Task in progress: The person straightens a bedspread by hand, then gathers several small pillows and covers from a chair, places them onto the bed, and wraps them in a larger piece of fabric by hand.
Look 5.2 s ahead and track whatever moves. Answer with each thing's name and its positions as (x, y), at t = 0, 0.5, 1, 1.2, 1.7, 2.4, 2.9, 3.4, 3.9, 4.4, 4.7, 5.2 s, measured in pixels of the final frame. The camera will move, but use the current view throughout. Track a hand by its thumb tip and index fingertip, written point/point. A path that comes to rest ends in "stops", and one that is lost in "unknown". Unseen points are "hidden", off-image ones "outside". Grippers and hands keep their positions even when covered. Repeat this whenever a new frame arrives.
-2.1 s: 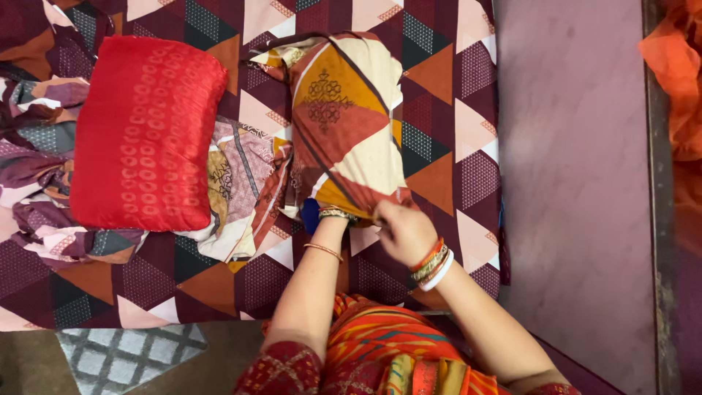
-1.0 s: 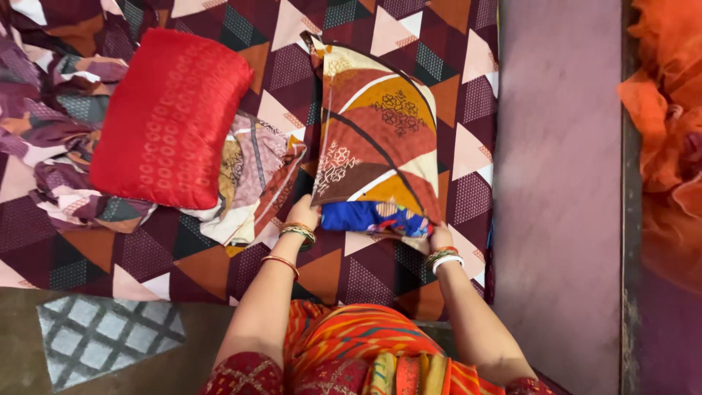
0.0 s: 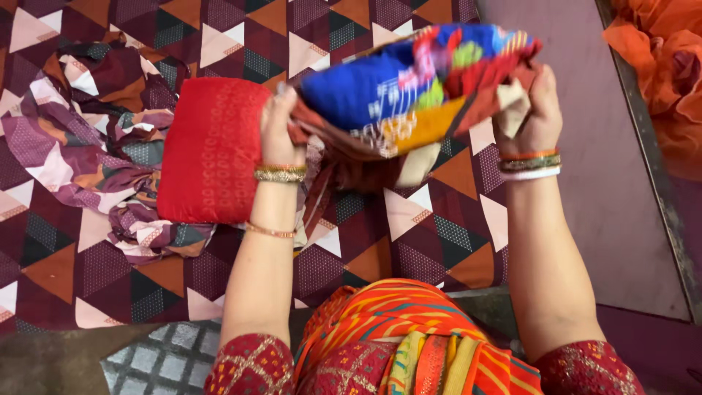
rust, mustard and cream patterned pillowcase: (411, 134) (386, 162) (382, 144) (384, 138) (385, 146) (385, 142) (371, 140) (363, 156) (388, 160) (389, 162) (397, 157) (418, 136)
blue printed pillow: (400, 79) (391, 234) (413, 204) (422, 202) (388, 220) (384, 234) (430, 227) (421, 236) (390, 248) (410, 238) (435, 233) hidden
left hand: (290, 95)/(291, 100) (348, 244)/(338, 240) (391, 189)/(390, 186) (400, 177)/(395, 175) (403, 173)/(398, 172) (411, 153)/(405, 157) (424, 188)/(420, 189) (409, 167)/(409, 168) (425, 202)/(424, 198) (358, 236)/(345, 240) (371, 234)/(362, 246) (487, 210)/(469, 211)
right hand: (550, 72)/(526, 59) (443, 226)/(449, 230) (395, 213)/(392, 204) (385, 197)/(388, 186) (387, 153)/(393, 150) (388, 167)/(393, 168) (383, 181)/(387, 179) (356, 203)/(357, 198) (365, 200)/(366, 198) (364, 260)/(366, 245) (381, 235)/(381, 233) (450, 158)/(443, 145)

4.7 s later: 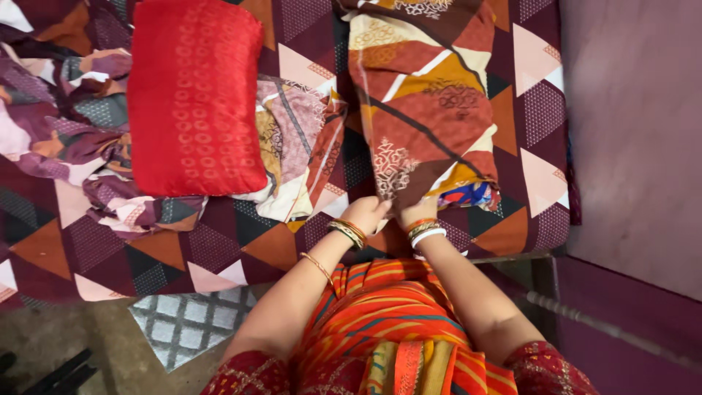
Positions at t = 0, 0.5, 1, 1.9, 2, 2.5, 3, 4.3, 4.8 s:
rust, mustard and cream patterned pillowcase: (424, 99) (454, 93) (396, 86) (386, 87) (384, 82) (433, 69) (379, 113) (376, 142) (344, 210)
left hand: (387, 202)/(378, 212) (547, 221)/(518, 214) (404, 206)/(389, 175) (402, 197)/(411, 195) (382, 198)/(395, 195) (382, 211)/(382, 204) (367, 212)/(337, 173) (296, 242)/(293, 225) (197, 205)/(212, 187)
right hand: (401, 197)/(401, 193) (499, 122)/(491, 100) (420, 182)/(412, 181) (398, 109)/(375, 101) (389, 90)/(367, 83) (419, 109)/(408, 104) (395, 194)/(396, 191) (422, 263)/(438, 240) (473, 295)/(504, 302)

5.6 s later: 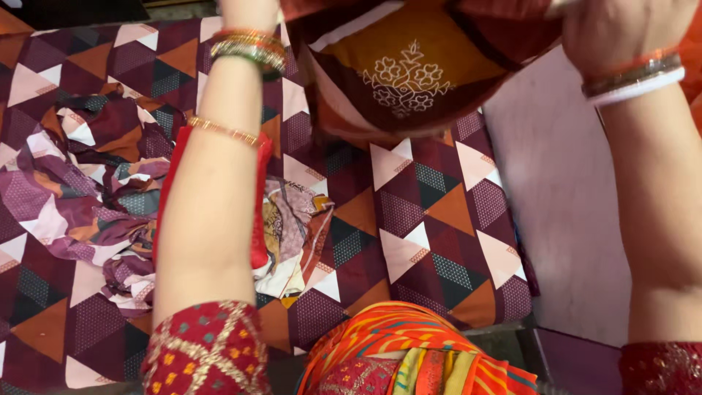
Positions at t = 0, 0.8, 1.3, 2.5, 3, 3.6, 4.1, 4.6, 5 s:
rust, mustard and cream patterned pillowcase: (411, 60) (381, 167) (382, 169) (378, 160) (379, 166) (382, 163) (379, 165) (378, 172) (377, 176)
left hand: (268, 24)/(277, 12) (318, 242)/(312, 237) (334, 220)/(329, 215) (380, 175)/(377, 156) (379, 172)/(374, 152) (384, 170)/(377, 159) (381, 186)/(371, 165) (329, 241)/(308, 235) (314, 266)/(311, 259)
right hand: (566, 34)/(569, 37) (446, 258)/(446, 249) (409, 215)/(411, 211) (384, 177)/(383, 156) (382, 171)/(385, 149) (386, 169)/(393, 151) (387, 185)/(396, 166) (423, 253)/(434, 242) (445, 255)/(451, 253)

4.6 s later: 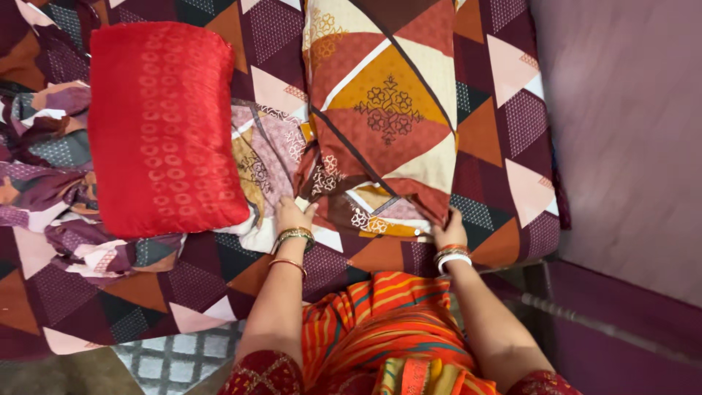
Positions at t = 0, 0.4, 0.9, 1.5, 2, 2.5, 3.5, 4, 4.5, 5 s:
rust, mustard and cream patterned pillowcase: (381, 110) (378, 118) (383, 134) (383, 135) (386, 134) (385, 132) (385, 130) (385, 129) (393, 126) (393, 125)
left hand: (314, 205)/(289, 196) (296, 240)/(292, 228) (331, 232)/(326, 223) (351, 210)/(352, 206) (359, 218)/(358, 213) (359, 218)/(358, 212) (360, 223)/(354, 216) (360, 220)/(355, 217) (373, 225)/(360, 217) (415, 209)/(418, 200)
right hand: (432, 218)/(448, 204) (460, 224)/(468, 221) (388, 232)/(384, 225) (361, 229)/(361, 224) (367, 221)/(370, 219) (363, 221)/(368, 218) (363, 218)/(369, 213) (365, 216)/(368, 214) (420, 227)/(423, 223) (415, 221)/(420, 211)

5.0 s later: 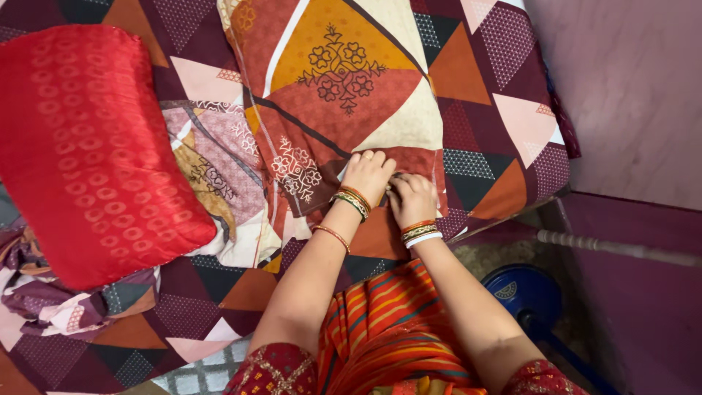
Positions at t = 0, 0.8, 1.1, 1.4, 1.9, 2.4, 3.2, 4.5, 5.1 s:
rust, mustard and cream patterned pillowcase: (340, 93) (340, 96) (341, 95) (339, 93) (339, 88) (339, 85) (332, 85) (346, 63) (355, 92)
left hand: (387, 180)/(388, 169) (384, 177)/(382, 178) (383, 179)/(381, 179) (385, 180)/(384, 178) (385, 186)/(382, 181) (381, 187)/(381, 182) (385, 186)/(385, 185) (307, 177)/(289, 187) (307, 200)/(304, 203)
right hand: (389, 193)/(392, 180) (385, 196)/(384, 188) (389, 192)/(389, 189) (392, 185)/(395, 183) (391, 187)/(393, 183) (385, 192)/(393, 186) (390, 189)/(395, 191) (432, 142)/(439, 142) (431, 164)/(433, 166)

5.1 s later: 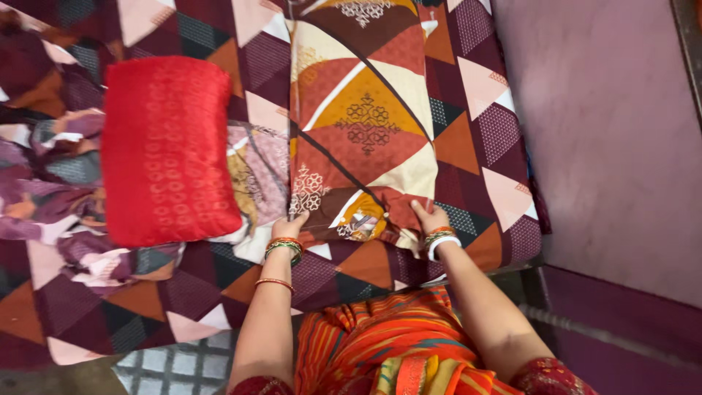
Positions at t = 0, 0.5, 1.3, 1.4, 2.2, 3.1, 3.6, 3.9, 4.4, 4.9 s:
rust, mustard and cream patterned pillowcase: (362, 121) (298, 228) (409, 156) (420, 93) outside outside stops
inside-out pale patterned pillowcase: (259, 187) (259, 187) (259, 187) (259, 187) (259, 187) (259, 187) (268, 148) (262, 148) (203, 140) (311, 194)
left hand: (306, 212)/(302, 216) (200, 168)/(220, 165) outside outside (349, 90)/(344, 98) (223, 196)/(219, 196) (283, 208)/(280, 191) (247, 160)/(247, 162) (232, 162)/(254, 142) (167, 133)/(164, 120)
right hand: (414, 202)/(416, 206) (467, 232)/(441, 222) outside outside (515, 44)/(510, 41) (376, 122)/(371, 99) (343, 156)/(336, 136) (345, 161)/(343, 144) (266, 165)/(259, 132) (364, 125)/(354, 117)

